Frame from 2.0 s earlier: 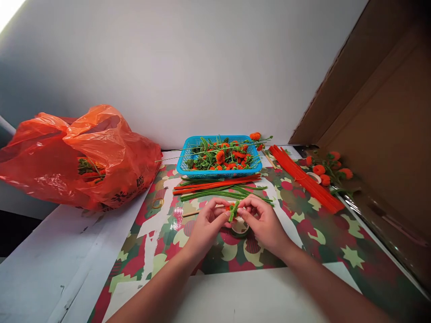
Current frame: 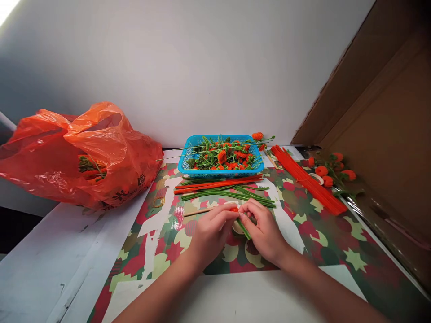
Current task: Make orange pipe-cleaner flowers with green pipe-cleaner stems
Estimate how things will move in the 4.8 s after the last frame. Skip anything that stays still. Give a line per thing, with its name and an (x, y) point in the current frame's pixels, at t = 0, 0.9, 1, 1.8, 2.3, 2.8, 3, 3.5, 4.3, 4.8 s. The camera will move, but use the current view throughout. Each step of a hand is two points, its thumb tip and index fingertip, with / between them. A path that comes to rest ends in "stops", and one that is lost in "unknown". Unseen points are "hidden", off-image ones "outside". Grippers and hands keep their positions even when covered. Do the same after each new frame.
orange pipe-cleaner flower with green stem: (239, 220) (236, 210) (236, 213) (234, 219) (233, 215) (236, 221) (234, 219) (240, 226) (240, 226) (240, 234)
left hand: (234, 219)/(243, 219) (236, 215)/(238, 205) (235, 215)/(238, 205) (228, 217)/(237, 219) (227, 218)/(233, 221) (232, 221)/(236, 223) (233, 222)/(234, 226) (245, 228)/(237, 232) (243, 225)/(238, 230) (243, 234)/(233, 236)
right hand: (240, 213)/(239, 220) (242, 212)/(243, 221) (240, 215)/(241, 223) (238, 211)/(239, 223) (237, 221)/(236, 219) (241, 220)/(236, 225) (243, 220)/(236, 225) (246, 222)/(243, 227) (242, 218)/(241, 220) (243, 226)/(242, 230)

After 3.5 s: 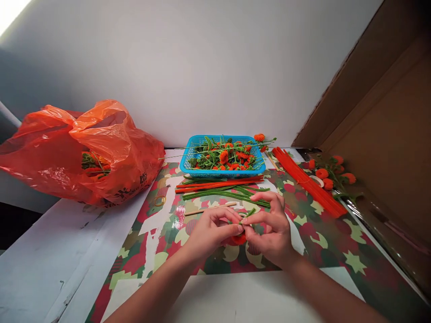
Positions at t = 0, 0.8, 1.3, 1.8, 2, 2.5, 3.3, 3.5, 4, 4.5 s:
orange pipe-cleaner flower with green stem: (242, 226) (242, 226) (242, 234) (238, 220) (240, 221) (237, 246) (238, 214) (238, 215) (239, 238) (241, 230)
left hand: (247, 228)/(239, 231) (246, 225)/(241, 230) (246, 234)/(235, 236) (243, 222)/(242, 217) (239, 219)/(239, 225) (240, 246)/(241, 249) (231, 215)/(233, 218) (232, 217)/(235, 219) (242, 235)/(236, 239) (246, 222)/(244, 230)
right hand: (248, 222)/(245, 227) (244, 219)/(243, 220) (245, 226)/(244, 230) (245, 213)/(247, 219) (243, 215)/(247, 221) (244, 238)/(241, 240) (240, 211)/(239, 214) (241, 211)/(241, 216) (244, 222)/(245, 228) (241, 214)/(242, 223)

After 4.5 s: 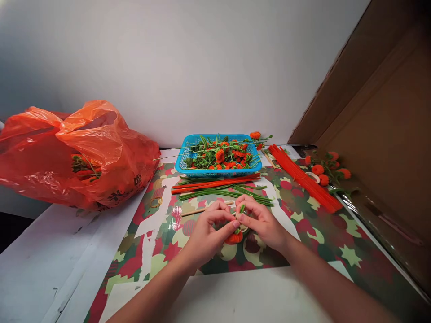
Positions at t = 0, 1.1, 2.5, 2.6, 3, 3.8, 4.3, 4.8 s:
orange pipe-cleaner flower with green stem: (237, 229) (236, 224) (231, 211) (232, 213) (235, 214) (237, 214) (235, 217) (236, 231)
left hand: (242, 221)/(240, 229) (234, 219)/(235, 226) (233, 210)/(234, 213) (228, 207)/(231, 201) (231, 210)/(232, 204) (232, 213)/(230, 213) (231, 219)/(233, 218) (234, 221)/(240, 220)
right hand: (237, 213)/(238, 222) (236, 213)/(236, 220) (230, 219)/(228, 210) (232, 216)/(229, 208) (240, 211)/(238, 213) (235, 212)/(240, 225) (238, 215)/(242, 228) (239, 221)/(241, 233)

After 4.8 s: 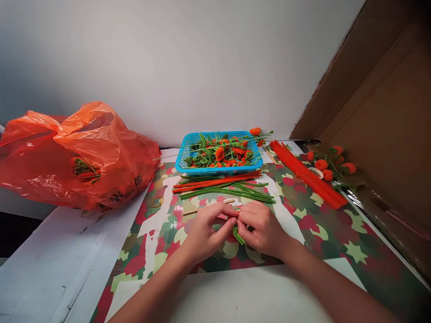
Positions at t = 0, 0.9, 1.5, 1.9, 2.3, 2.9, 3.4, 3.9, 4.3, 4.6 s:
orange pipe-cleaner flower with green stem: (236, 230) (234, 216) (236, 213) (235, 212) (233, 211) (237, 212) (236, 224) (235, 217) (237, 212) (238, 211)
left hand: (234, 219)/(240, 218) (232, 211)/(236, 209) (231, 213)/(236, 217) (233, 209)/(236, 212) (230, 207)/(233, 210) (231, 218)/(238, 221) (235, 219)/(240, 221) (231, 213)/(234, 215) (230, 210)/(230, 206) (231, 214)/(233, 204)
right hand: (240, 219)/(242, 231) (237, 214)/(239, 222) (239, 212)/(240, 221) (241, 205)/(241, 214) (237, 214)/(241, 222) (238, 215)/(243, 229) (240, 221)/(238, 229) (238, 216)/(245, 228) (240, 215)/(239, 223) (243, 214)/(237, 217)

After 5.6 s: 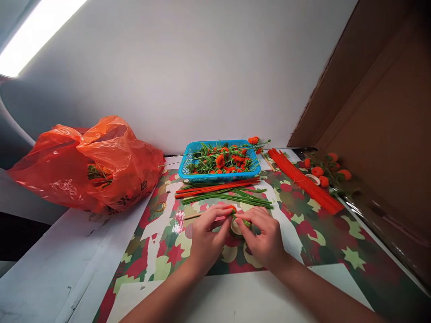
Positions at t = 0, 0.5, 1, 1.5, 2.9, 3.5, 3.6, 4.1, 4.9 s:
orange pipe-cleaner flower with green stem: (235, 214) (237, 222) (213, 199) (220, 205) (235, 220) (235, 222) (234, 221) (234, 223) (232, 234)
roll of green floral tape: (237, 227) (237, 227) (241, 226) (246, 222) (247, 217) stops
left hand: (230, 218)/(234, 213) (230, 223)/(238, 217) (213, 198)/(208, 197) (221, 204)/(219, 203) (237, 219)/(235, 223) (238, 220)/(232, 227) (236, 217)/(232, 224) (238, 218)/(233, 224) (237, 230)/(234, 238)
right hand: (239, 218)/(235, 221) (237, 222)/(238, 234) (240, 235)/(246, 233) (237, 221)/(236, 226) (240, 217)/(241, 224) (240, 217)/(241, 225) (237, 219)/(241, 227) (241, 219)/(237, 225) (237, 224)/(240, 234)

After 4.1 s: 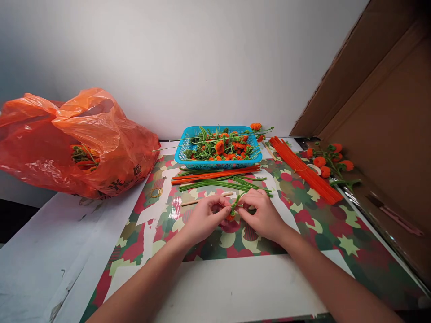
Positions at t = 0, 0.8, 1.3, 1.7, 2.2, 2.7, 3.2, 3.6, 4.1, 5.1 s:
orange pipe-cleaner flower with green stem: (233, 210) (231, 221) (232, 217) (230, 207) (230, 212) (231, 213) (228, 210) (228, 218) (229, 210) (232, 221)
left hand: (237, 205)/(231, 212) (236, 217)/(232, 225) (235, 212)/(229, 213) (237, 209)/(232, 209) (233, 212)/(229, 217) (234, 204)/(234, 205) (230, 212)/(231, 215) (233, 209)/(230, 217) (231, 210)/(232, 212) (238, 218)/(233, 221)
right hand: (240, 207)/(235, 212) (236, 211)/(238, 221) (239, 209)/(242, 217) (237, 207)/(240, 213) (234, 208)/(232, 211) (235, 208)/(234, 211) (237, 208)/(233, 210) (235, 208)/(233, 212) (237, 206)/(244, 214) (235, 212)/(233, 214)

